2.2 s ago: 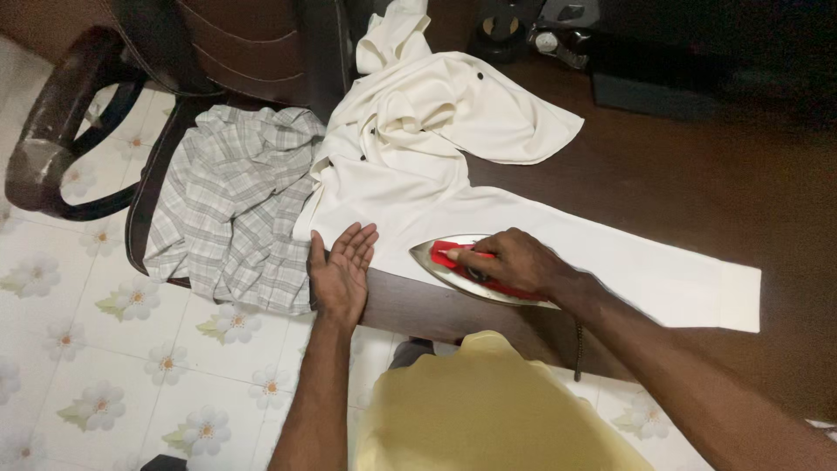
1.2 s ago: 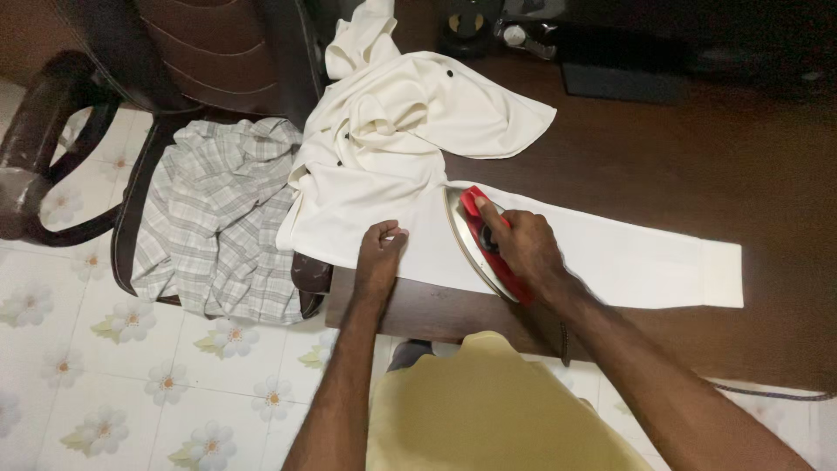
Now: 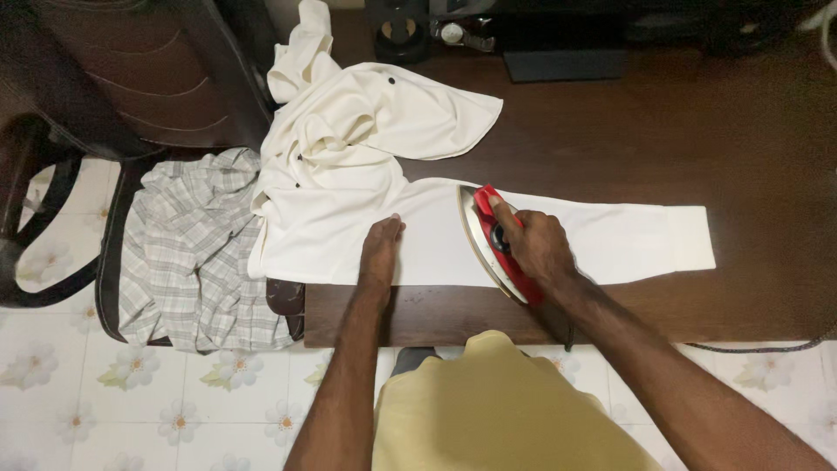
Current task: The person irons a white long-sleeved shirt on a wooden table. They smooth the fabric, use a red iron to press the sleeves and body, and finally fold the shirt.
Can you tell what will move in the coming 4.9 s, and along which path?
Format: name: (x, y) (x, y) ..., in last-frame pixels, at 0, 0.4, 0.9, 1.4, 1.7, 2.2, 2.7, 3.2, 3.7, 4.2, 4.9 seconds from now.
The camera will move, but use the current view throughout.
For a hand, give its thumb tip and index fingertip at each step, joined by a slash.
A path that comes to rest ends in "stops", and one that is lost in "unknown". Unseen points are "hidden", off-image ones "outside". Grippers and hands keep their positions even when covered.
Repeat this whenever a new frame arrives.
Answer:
red iron: (500, 245) (525, 246) (556, 249) (584, 253) (620, 261) (665, 294) (756, 299) outside outside outside (800, 255)
left hand: (395, 216)/(399, 221) (396, 220)/(398, 223) (397, 223)/(397, 225) (397, 222)/(396, 224) (398, 222)/(395, 222) (401, 220)/(397, 221) (512, 213)/(521, 214) (601, 209)/(614, 216) (611, 209)/(624, 217) (607, 210)/(623, 220) (459, 225)/(485, 222)
right hand: (501, 204)/(514, 251) (529, 203)/(541, 254) (567, 202)/(568, 256) (600, 206)/(593, 260) (648, 218)/(630, 266) (707, 251)/(673, 288) (813, 269)/(760, 276) outside outside outside (648, 254)/(634, 249)

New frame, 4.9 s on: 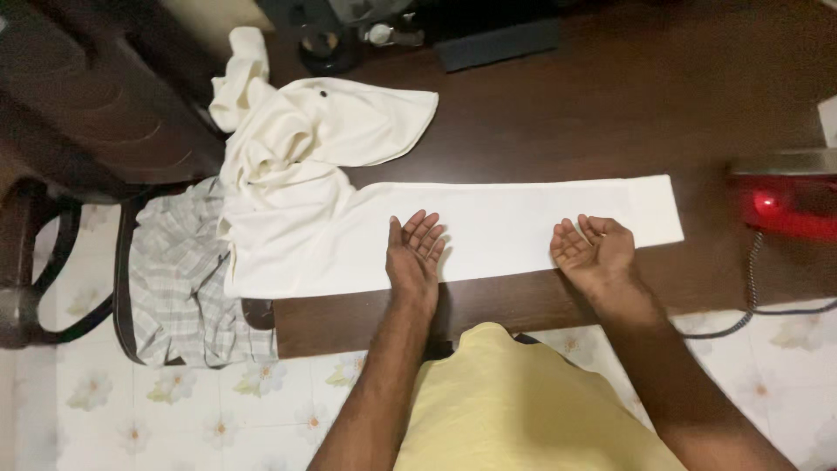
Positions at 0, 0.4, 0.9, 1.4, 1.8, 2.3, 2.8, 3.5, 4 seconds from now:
white long-sleeved shirt: (327, 190) (337, 197) (344, 192) (324, 187) (356, 184) (400, 183) (412, 195) (357, 181) (379, 166)
left hand: (391, 222)/(423, 214) (302, 275)/(308, 278) (276, 255)/(284, 256) (340, 229)/(362, 224) (386, 238)/(407, 248) (383, 228)/(387, 232) (470, 287)/(471, 293) (396, 257)/(429, 257) (374, 235)/(389, 230)
right hand: (592, 223)/(580, 219) (479, 226)/(467, 230) (445, 235)/(436, 241) (420, 230)/(399, 267) (472, 220)/(461, 228) (598, 188)/(586, 180) (540, 216)/(543, 239) (459, 154)/(463, 158) (485, 218)/(473, 220)

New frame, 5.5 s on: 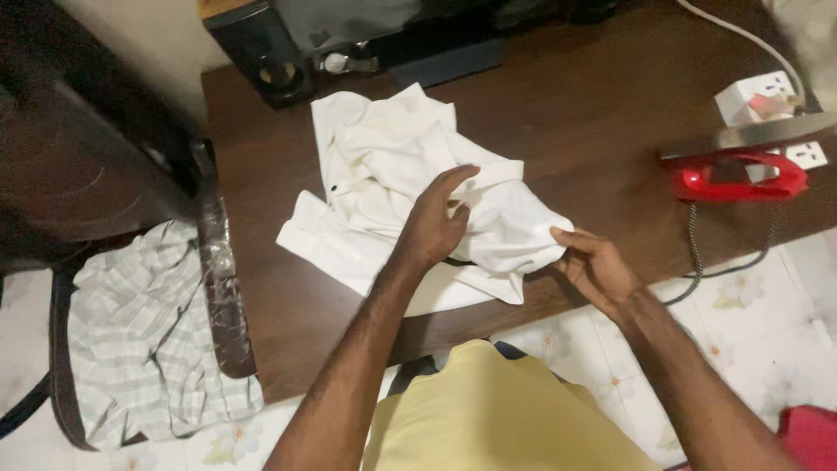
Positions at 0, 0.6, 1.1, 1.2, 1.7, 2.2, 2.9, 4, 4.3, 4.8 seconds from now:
white long-sleeved shirt: (412, 196) (423, 207) (332, 285) (325, 292) (317, 286) (342, 275) (327, 273) (314, 239) stops
left hand: (462, 209)/(476, 171) (453, 214)/(450, 191) (305, 247)/(293, 252) (291, 252)/(273, 256) (386, 250)/(368, 227) (355, 239)/(327, 214) (355, 241)/(347, 220) (355, 251)/(336, 225) (354, 252)/(335, 227) (329, 270)/(308, 244)
right hand: (563, 233)/(541, 231) (574, 232)/(557, 228) (488, 245)/(493, 244) (470, 250)/(472, 244) (435, 297)/(441, 292) (496, 217)/(493, 207) (415, 298)/(410, 282) (519, 262)/(528, 253) (484, 324)/(484, 266) (554, 271)/(549, 256)

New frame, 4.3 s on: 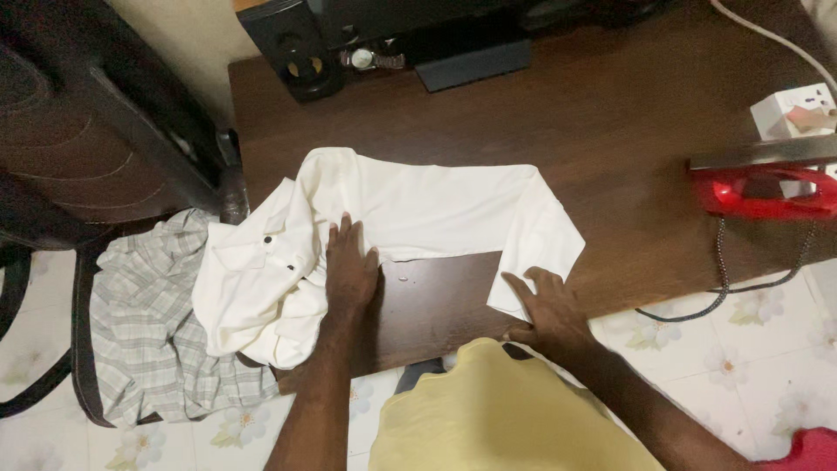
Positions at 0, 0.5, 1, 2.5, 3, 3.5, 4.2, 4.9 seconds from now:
white long-sleeved shirt: (333, 233) (329, 235) (342, 245) (362, 239) (362, 239) (362, 239) (362, 239) (350, 259)
left hand: (373, 251)/(355, 224) (348, 268)/(328, 240) (355, 275)/(320, 249) (354, 225)/(325, 199) (367, 210)/(331, 181) (372, 205)/(339, 180) (369, 252)/(353, 241) (347, 310)/(350, 306)
right hand: (503, 333)/(506, 274) (576, 283)/(572, 267) (637, 219)/(646, 219) (554, 214)/(596, 190) (551, 205)/(601, 184) (555, 207)/(602, 183) (555, 207)/(604, 187) (547, 237)/(558, 225)

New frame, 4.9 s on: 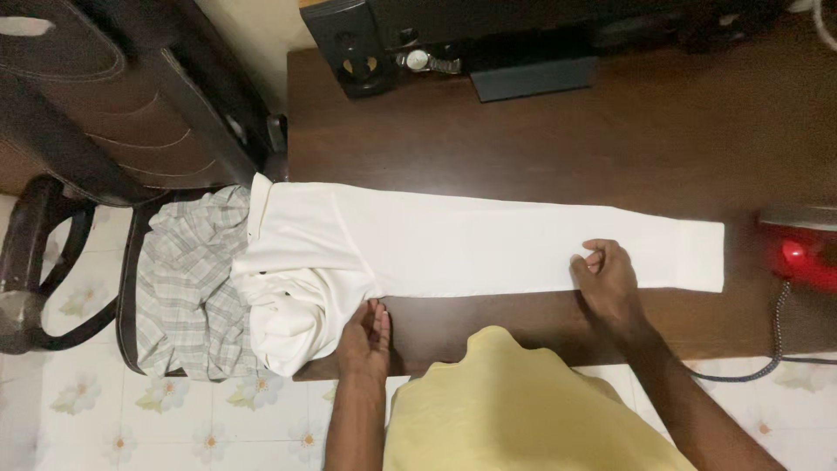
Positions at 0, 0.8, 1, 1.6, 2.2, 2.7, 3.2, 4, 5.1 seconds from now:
left hand: (363, 306)/(367, 302) (385, 286)/(378, 298) (389, 288)/(388, 292) (388, 295)/(394, 294) (375, 293)/(375, 296) (390, 285)/(388, 290) (480, 249)/(474, 214) (405, 218)/(373, 190) (451, 203)/(422, 180)
right hand: (574, 262)/(588, 250) (566, 275)/(571, 263) (518, 297)/(508, 302) (523, 282)/(515, 286) (641, 280)/(636, 281) (659, 277)/(668, 278) (493, 258)/(500, 223) (575, 235)/(602, 202) (624, 217)/(641, 199)

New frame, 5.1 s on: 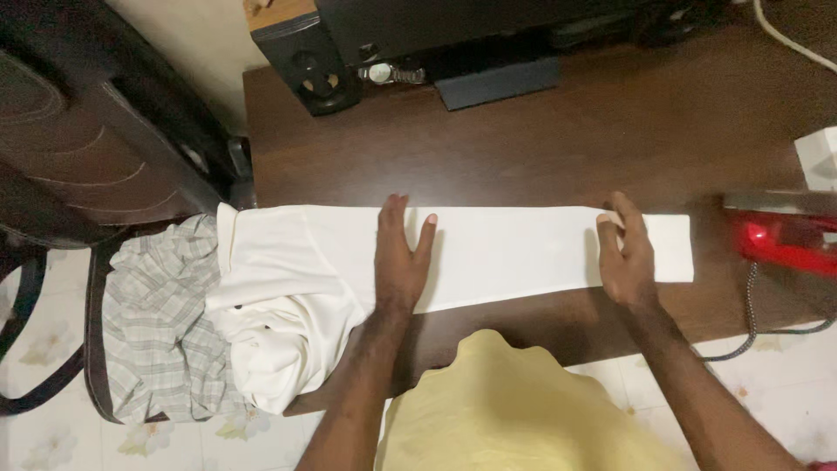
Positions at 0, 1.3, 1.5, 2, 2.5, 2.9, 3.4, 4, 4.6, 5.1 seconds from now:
red iron: (785, 233) outside outside outside (743, 301) (583, 291) (416, 271) (378, 263) (365, 254) (358, 243)
left hand: (432, 217)/(400, 195) (782, 306)/(758, 261) (757, 293)/(729, 243) (714, 274)/(677, 232) (620, 278)/(581, 249) (467, 281)/(440, 262) (331, 293)/(319, 278) (348, 286)/(327, 256) stops
right hand: (605, 218)/(620, 196) (819, 265)/outside (830, 262)/outside outside (752, 263)/(742, 274) (581, 253)/(564, 238) (388, 241)/(391, 257) (346, 235)/(359, 250) (334, 226)/(367, 253) (326, 218)/(358, 246)

